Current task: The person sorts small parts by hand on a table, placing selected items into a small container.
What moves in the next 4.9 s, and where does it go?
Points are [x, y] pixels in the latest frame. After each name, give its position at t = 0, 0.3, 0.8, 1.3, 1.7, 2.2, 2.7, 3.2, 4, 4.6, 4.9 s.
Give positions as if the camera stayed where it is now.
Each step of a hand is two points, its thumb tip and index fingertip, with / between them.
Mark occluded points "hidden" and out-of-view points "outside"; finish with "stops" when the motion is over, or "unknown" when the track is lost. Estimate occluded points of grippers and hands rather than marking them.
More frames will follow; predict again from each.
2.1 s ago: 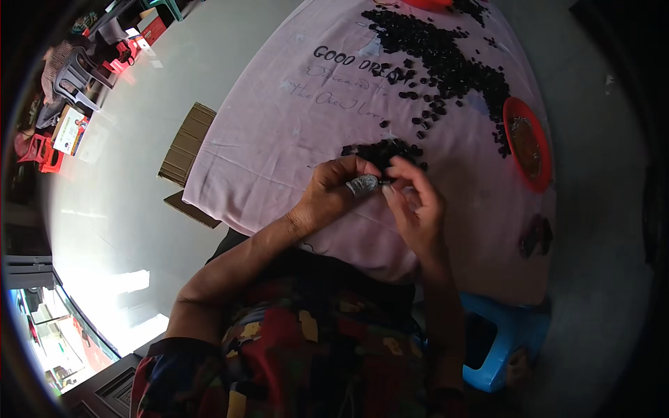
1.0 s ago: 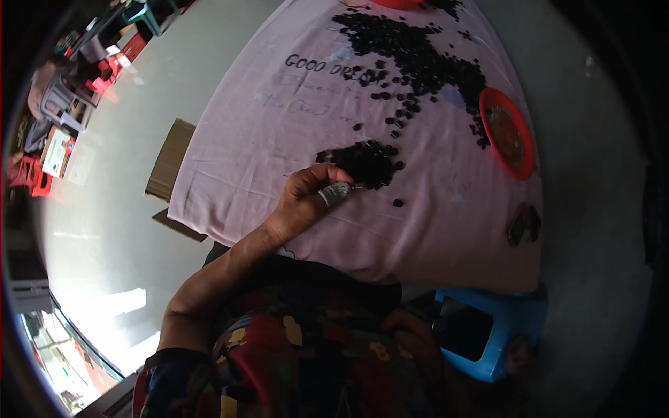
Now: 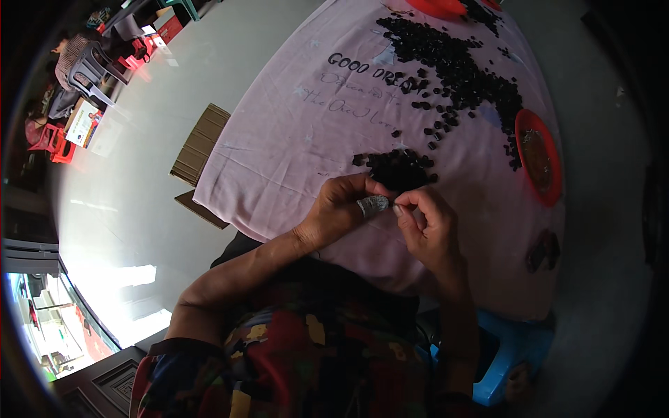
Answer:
small black plastic cap: hidden hidden hidden [376, 153] [389, 166] [394, 170] [392, 177] hidden hidden hidden hidden
thin metal pin: [394, 205] [406, 182] [427, 159] [416, 158] [405, 165] [399, 168] hidden hidden hidden hidden hidden
left hand: [384, 205]/[390, 198] [371, 184]/[376, 169] [376, 159]/[384, 148] [370, 156]/[383, 156] [379, 165]/[393, 160] [382, 174]/[397, 163] [375, 176]/[394, 173] [386, 196]/[400, 188] [387, 193]/[392, 192] [378, 190]/[386, 191] [376, 190]/[386, 190]
right hand: [400, 206]/[402, 198] [409, 187]/[411, 174] [432, 163]/[429, 152] [419, 162]/[420, 153] [416, 168]/[419, 157] [403, 174]/[405, 164] [399, 180]/[401, 168] [388, 195]/[384, 171] [383, 191]/[376, 169] [374, 190]/[372, 167] [375, 192]/[371, 167]

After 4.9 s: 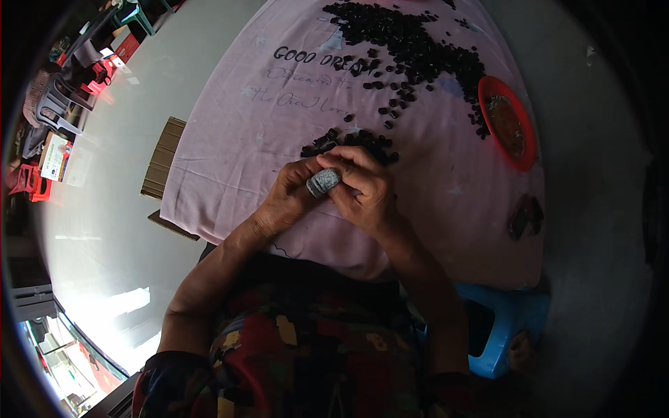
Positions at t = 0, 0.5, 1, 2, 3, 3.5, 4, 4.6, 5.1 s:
left hand: [332, 179]/[343, 178] [338, 177]/[350, 176] [336, 175]/[344, 181] [161, 179]/[160, 170] [342, 174]/[351, 169] [328, 170]/[342, 162] [356, 168]/[366, 157] [354, 163]/[366, 150] [344, 160]/[357, 153]
right hand: [332, 181]/[323, 156] [336, 182]/[325, 159] [331, 175]/[325, 155] [394, 194]/[396, 185] [437, 162]/[443, 158] [433, 164]/[432, 157] [454, 165]/[456, 159] [400, 157]/[393, 149] [368, 175]/[368, 166]

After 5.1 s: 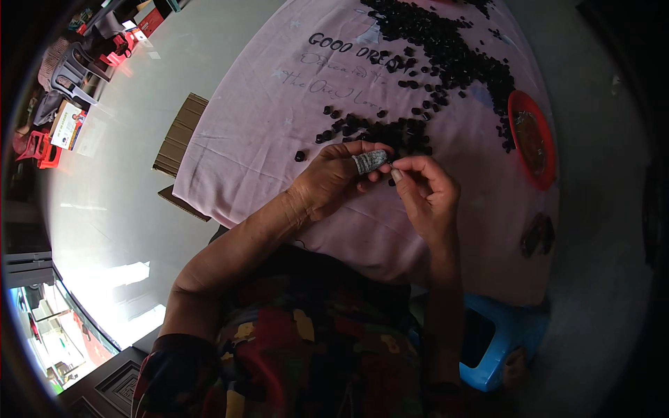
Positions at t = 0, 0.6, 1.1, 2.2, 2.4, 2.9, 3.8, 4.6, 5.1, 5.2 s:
small black plastic part: [389, 158] [392, 165] [365, 149] [379, 163] [380, 167] [383, 177] hidden hidden hidden hidden
left hand: [375, 156]/[388, 151] [383, 164]/[391, 158] [353, 145]/[361, 140] [367, 162]/[375, 155] [368, 171]/[377, 162] [368, 178]/[378, 170] [359, 190]/[369, 184] [348, 202]/[343, 200] [253, 138]/[271, 122] [195, 122]/[206, 114]
right hand: [397, 175]/[398, 165] [396, 175]/[401, 168] [383, 175]/[386, 166] [389, 177]/[390, 165] [387, 184]/[390, 172] [378, 191]/[387, 171] [358, 202]/[377, 175] [351, 211]/[361, 198] [423, 173]/[429, 157] [462, 169]/[469, 161]

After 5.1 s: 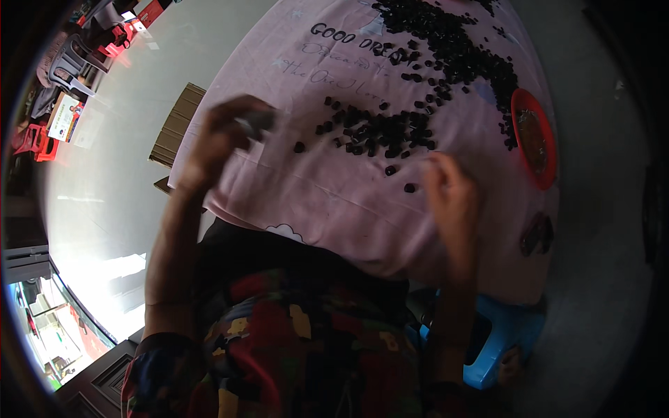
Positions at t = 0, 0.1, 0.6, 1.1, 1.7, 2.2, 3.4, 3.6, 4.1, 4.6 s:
left hand: [252, 128]/[271, 112] [193, 111]/[203, 102] [166, 133]/[169, 130] [350, 147]/[366, 132] [322, 126]/[336, 115] [342, 132]/[361, 121] [368, 162]/[373, 153] [377, 168]/[382, 158] [371, 171]/[384, 159] [371, 172]/[381, 164]
right hand: [426, 167]/[433, 151] [465, 165]/[472, 158] [399, 155]/[397, 141] [471, 170]/[478, 167] [473, 166]/[475, 159] [471, 182]/[476, 174] [439, 175]/[440, 173] [403, 169]/[404, 167] [397, 172]/[399, 167] [395, 176]/[397, 169]

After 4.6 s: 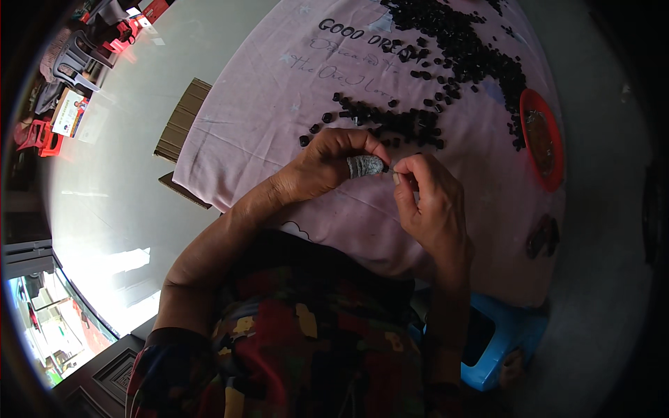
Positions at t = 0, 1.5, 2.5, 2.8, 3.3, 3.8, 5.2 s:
small black plastic part: [386, 167] [413, 157] [413, 163] [409, 162] [410, 165] [404, 166] hidden
small black plastic cap: hidden hidden [391, 151] [396, 155] [400, 162] [399, 165] hidden
left hand: [378, 169]/[388, 161] [357, 142]/[370, 130] [374, 149]/[390, 138] [375, 152]/[391, 143] [380, 159]/[394, 150] [380, 162]/[392, 153] [375, 193]/[392, 181]
right hand: [402, 174]/[404, 167] [415, 159]/[415, 148] [411, 174]/[422, 158] [410, 174]/[418, 159] [409, 175]/[413, 160] [403, 174]/[406, 157] [383, 189]/[383, 166]

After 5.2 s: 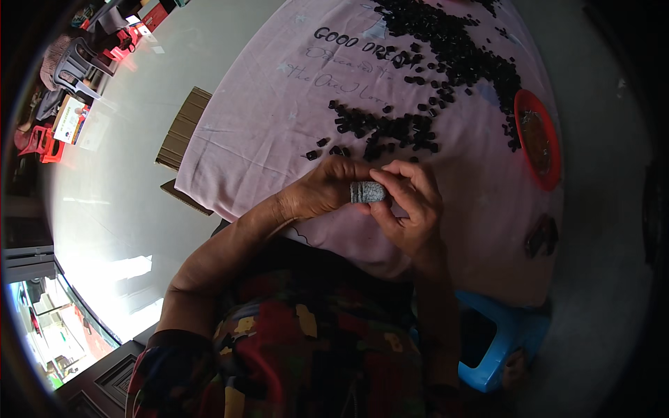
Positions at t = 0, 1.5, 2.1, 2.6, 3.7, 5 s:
left hand: [372, 197]/[388, 185] [247, 131]/[261, 112] [373, 150]/[387, 136] [360, 140]/[370, 126] [369, 154]/[384, 142] [371, 163]/[388, 155]
right hand: [379, 193]/[378, 170] [461, 181]/[467, 170] [481, 177]/[486, 173] [491, 192]/[497, 185] [404, 164]/[406, 151] [396, 171]/[401, 158]

